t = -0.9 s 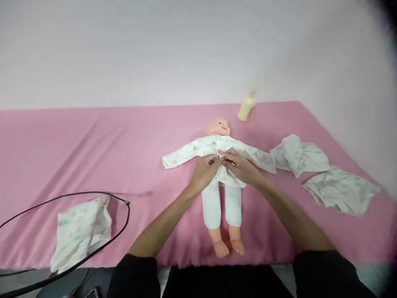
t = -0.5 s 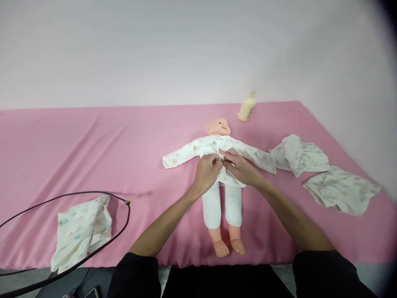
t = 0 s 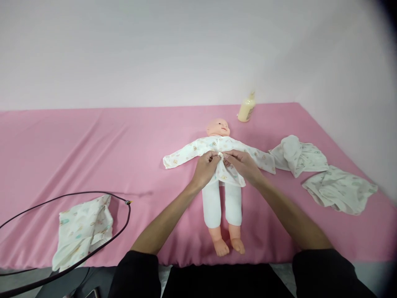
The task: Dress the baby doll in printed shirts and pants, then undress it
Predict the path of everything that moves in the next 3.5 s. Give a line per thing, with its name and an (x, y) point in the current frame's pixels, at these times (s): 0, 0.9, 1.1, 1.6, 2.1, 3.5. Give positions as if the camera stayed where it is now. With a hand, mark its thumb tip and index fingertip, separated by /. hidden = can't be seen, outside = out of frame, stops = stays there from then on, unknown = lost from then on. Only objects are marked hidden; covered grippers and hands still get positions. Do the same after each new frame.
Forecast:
left hand: (219, 157)/(222, 160) (221, 157)/(222, 163) (220, 157)/(220, 164) (197, 192)/(203, 178) (192, 189)/(197, 184) (199, 189)/(201, 192)
right hand: (224, 155)/(219, 157) (225, 163)/(215, 156) (224, 166)/(217, 155) (246, 192)/(239, 176) (250, 185)/(255, 195) (244, 185)/(241, 187)

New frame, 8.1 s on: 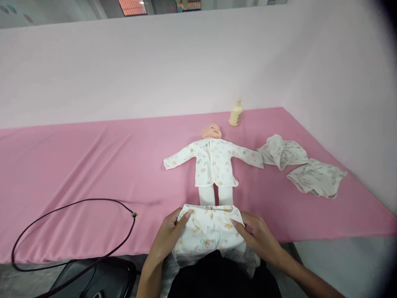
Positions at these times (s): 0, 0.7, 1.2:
left hand: (191, 212)/(191, 219) (195, 224)/(196, 228) (205, 232)/(206, 233)
right hand: (234, 221)/(245, 232) (232, 204)/(236, 211) (215, 242)/(209, 238)

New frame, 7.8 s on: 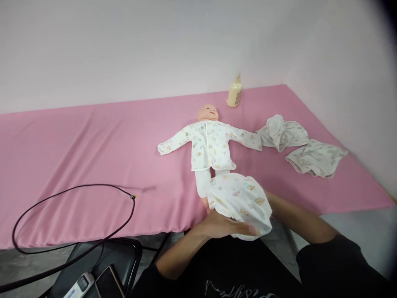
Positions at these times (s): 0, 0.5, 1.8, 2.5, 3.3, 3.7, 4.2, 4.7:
white printed baby pants: (239, 203) (213, 224) (204, 241) (205, 234) (206, 233) (206, 232) (199, 213) (201, 216)
left hand: (252, 234)/(248, 201) (204, 234)/(210, 240) (190, 227)/(199, 218) (195, 222)/(199, 207) (199, 215)/(198, 205) (201, 215)/(200, 206) (201, 210)/(199, 200) (209, 222)/(201, 204)

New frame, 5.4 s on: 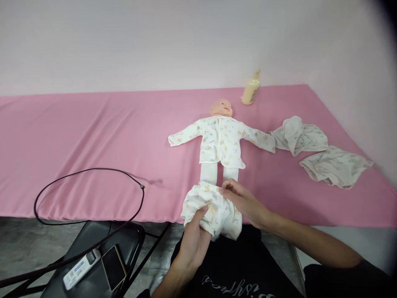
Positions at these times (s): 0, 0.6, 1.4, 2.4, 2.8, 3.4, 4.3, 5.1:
white printed baby pants: (212, 209) (213, 207) (213, 206) (210, 206) (209, 204) (210, 202) (211, 206) (221, 199)
left hand: (208, 203)/(205, 191) (200, 201)/(201, 189) (198, 201)/(201, 189) (199, 199)/(202, 187) (201, 206)/(202, 189) (204, 226)/(202, 205) (244, 187)/(227, 183) (219, 169)/(219, 164)
right hand: (219, 190)/(222, 194) (222, 190)/(225, 190) (216, 192)/(215, 194) (211, 201)/(205, 196) (214, 185)/(210, 182) (218, 174)/(214, 169) (224, 225)/(228, 225) (247, 205)/(240, 199)

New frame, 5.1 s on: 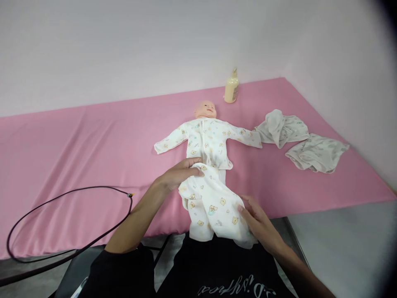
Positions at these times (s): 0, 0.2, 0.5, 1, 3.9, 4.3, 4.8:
white printed baby pants: (213, 204) (212, 204) (216, 201) (217, 202) (221, 203) (221, 202) (222, 200)
left hand: (206, 175)/(206, 169) (204, 179)/(206, 170) (201, 170)/(205, 167) (213, 178)/(211, 192) (221, 178)/(225, 185) (220, 176)/(221, 183) (214, 178)/(219, 184)

